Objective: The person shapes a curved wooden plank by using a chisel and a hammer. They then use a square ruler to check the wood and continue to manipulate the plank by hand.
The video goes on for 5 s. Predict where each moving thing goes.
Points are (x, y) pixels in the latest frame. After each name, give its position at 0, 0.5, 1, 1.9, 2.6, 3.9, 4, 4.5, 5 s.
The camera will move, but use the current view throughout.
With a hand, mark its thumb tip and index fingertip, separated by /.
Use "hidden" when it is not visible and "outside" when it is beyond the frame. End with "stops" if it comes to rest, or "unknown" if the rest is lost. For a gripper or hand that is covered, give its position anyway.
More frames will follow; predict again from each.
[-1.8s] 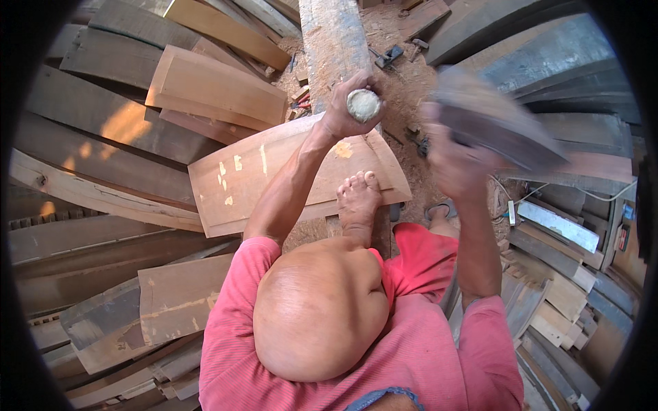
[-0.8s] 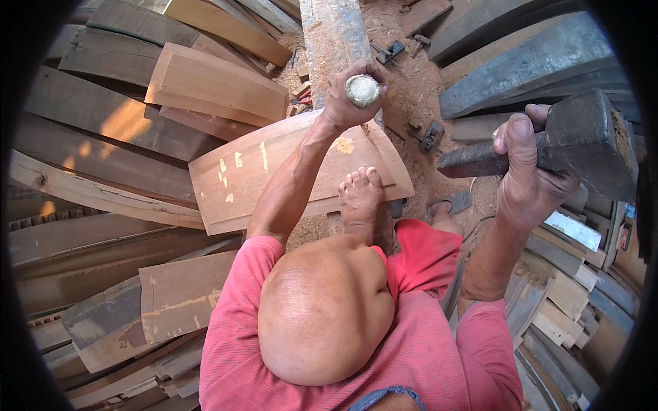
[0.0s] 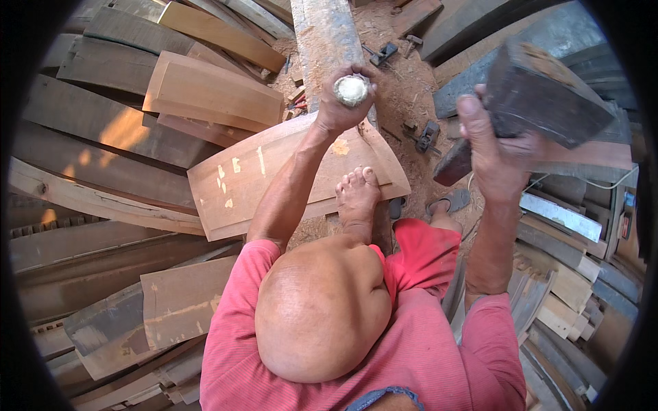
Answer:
dark square-headed hammer: (524, 111) (403, 108) (533, 111) (398, 112) (522, 117) (493, 119) (509, 123) (529, 120) (527, 101)
steel chisel with dark handle: (352, 92) (355, 118) (357, 98) (356, 131) (364, 90) (367, 90) (374, 95) (413, 71) (408, 86)
left hand: (374, 88)/(369, 78) (381, 106)/(378, 88) (379, 93)/(377, 86) (380, 117)/(381, 101) (387, 84)/(384, 81) (389, 88)/(383, 82) (399, 95)/(392, 89) (438, 73)/(424, 69) (432, 86)/(418, 85)
right hand: (463, 100)/(476, 89) (404, 128)/(407, 115) (472, 106)/(485, 94) (401, 123)/(407, 113) (470, 116)/(481, 111) (442, 130)/(452, 124) (453, 132)/(463, 127) (494, 122)/(501, 117) (512, 90)/(514, 90)

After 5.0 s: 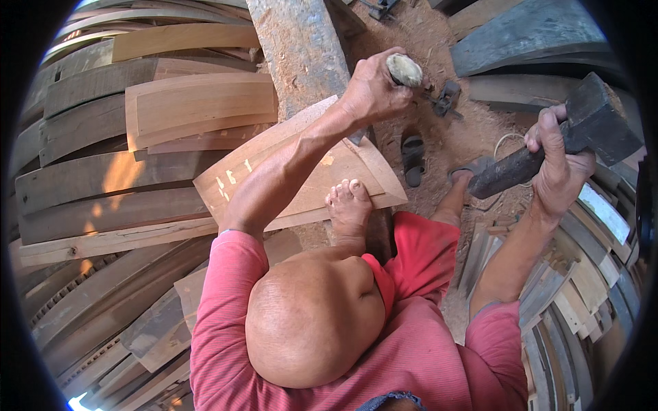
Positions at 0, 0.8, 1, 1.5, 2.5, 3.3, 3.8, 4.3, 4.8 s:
dark square-headed hammer: (565, 139) (496, 84) (467, 88) (536, 93) (485, 123) (544, 329) (541, 335) (497, 287) (453, 239)
steel chisel with dark handle: (393, 82) (411, 88) (405, 87) (403, 85) (333, 98) (327, 122) (328, 131) (330, 143) (324, 131)
left hand: (427, 80)/(408, 78) (429, 91)/(421, 81) (424, 92)/(418, 82) (427, 88)/(417, 82) (368, 93)/(350, 88) (358, 115)/(346, 111) (361, 123)/(349, 121) (361, 137)/(350, 125) (354, 120)/(341, 116)
right hand: (545, 114)/(549, 111) (461, 95)/(468, 94) (445, 105)/(450, 98) (505, 84)/(509, 83) (447, 134)/(456, 130) (515, 299)/(537, 281) (501, 305)/(527, 284) (389, 247)/(408, 234) (376, 238)/(395, 221)

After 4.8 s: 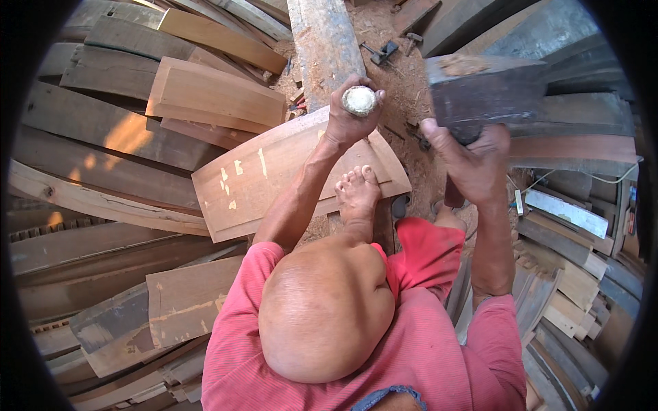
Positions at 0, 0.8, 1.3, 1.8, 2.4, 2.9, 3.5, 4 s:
dark square-headed hammer: (478, 108) (547, 126) (453, 120) (543, 131) (555, 128) (479, 133) (450, 196) (415, 176)
steel chisel with dark handle: (359, 103) (369, 112) (358, 106) (374, 111) (376, 114) (373, 134) (317, 135) (259, 131)
left hand: (383, 96)/(373, 92) (395, 107)/(384, 102) (386, 101)/(378, 96) (400, 108)/(391, 101) (400, 110)/(395, 105) (394, 128)/(392, 120) (359, 153)/(378, 139) (295, 123)/(298, 116)
right hand: (428, 121)/(438, 112) (487, 119)/(499, 110) (417, 142)/(419, 125) (486, 125)/(498, 117) (487, 115)/(497, 105) (424, 136)/(426, 124) (428, 198)/(433, 204) (401, 198)/(406, 198)

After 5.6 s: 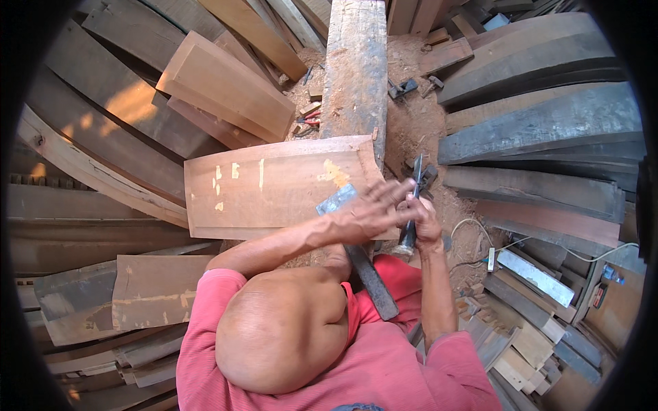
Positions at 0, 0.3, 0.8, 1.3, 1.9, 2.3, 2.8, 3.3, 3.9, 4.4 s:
dark square-headed hammer: (355, 247) (355, 247) (355, 247) (355, 247) (355, 247) (347, 221) (355, 169) (347, 174) (360, 170) (362, 169)
steel chisel with dark handle: (413, 206) (404, 138) (381, 111) stops
left hand: (384, 222)/(414, 205) (317, 173)/(319, 141) (313, 172)/(312, 148) (311, 166)/(309, 145) (310, 165)/(307, 148) (302, 168)/(300, 155) (272, 191)/(267, 176) (328, 273)/(333, 275) (331, 315)/(322, 318) (339, 346)/(335, 350)
right hand: (405, 200)/(398, 200) (395, 145)/(401, 139) (380, 131)/(394, 109) (491, 397)/(453, 339) (372, 265)/(383, 239) (368, 258)/(374, 230) (379, 207)/(378, 182) (377, 204)/(381, 173) (379, 194)/(381, 159) (381, 194)/(382, 161)

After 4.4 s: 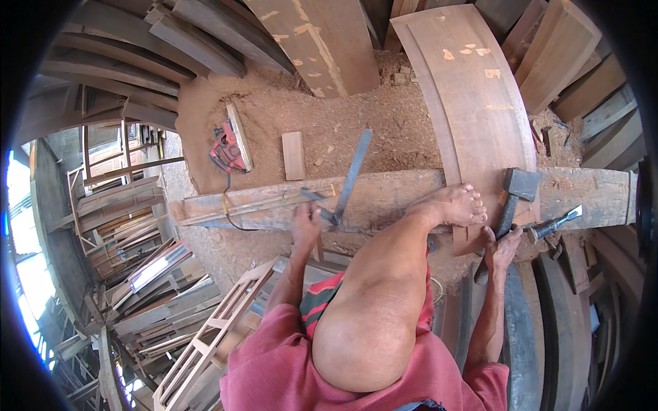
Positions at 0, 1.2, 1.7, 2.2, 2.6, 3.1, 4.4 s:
dark square-headed hammer: (510, 209) (495, 205) (530, 221) (504, 214) (517, 223) (526, 234) (526, 234)
steel chisel with dark handle: (554, 225) (554, 225) (554, 225) (554, 225) (554, 225) (565, 225) (568, 227)
metal square ruler: (347, 190) (359, 163) (626, 246) (539, 272) (533, 282) (529, 283) (537, 250)
left hand: (317, 211)/(310, 209) (345, 162)/(337, 157) (527, 163)/(528, 173) (506, 193)/(531, 179) (526, 204)/(547, 207) (551, 210)/(566, 222) (507, 192)/(522, 203)
right hand: (488, 228)/(514, 225) (475, 236)/(497, 229) (503, 211)/(506, 196) (517, 285)/(515, 286) (513, 299)/(507, 301) (507, 295)/(503, 300) (524, 261)/(522, 262)

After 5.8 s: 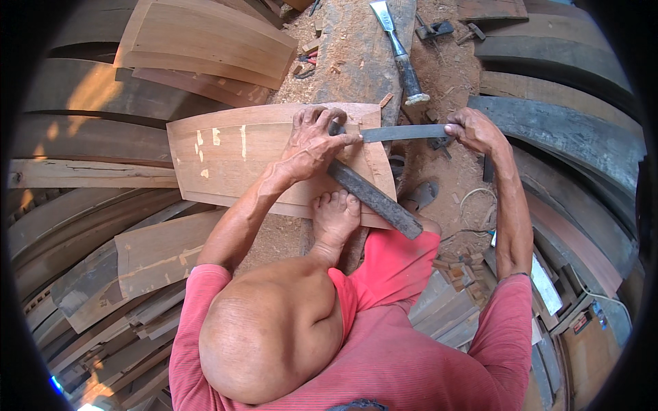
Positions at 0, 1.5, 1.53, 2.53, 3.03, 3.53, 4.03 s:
dark square-headed hammer: (355, 183) (355, 183) (355, 183) (355, 183) (355, 183) (355, 183) (339, 168)
steel chisel with dark handle: (400, 53) (400, 53) (400, 53) (400, 53) (410, 50) (487, 169) (386, 190)
metal square ruler: (422, 132) (457, 91) (458, 91) (428, 103) (330, 37) (372, 39) (372, 39)
left hand: (338, 146)/(357, 141) (340, 150)/(360, 130) (340, 151)/(360, 130) (356, 152)/(355, 111) (333, 87)/(324, 77) (323, 81)/(315, 66) (328, 173)/(343, 135)
right hand: (447, 128)/(457, 131) (459, 106)/(454, 110) (459, 105)/(453, 107) (432, 79)/(420, 78) (405, 92)/(411, 59) (465, 190)/(473, 168) (358, 205)/(398, 156)

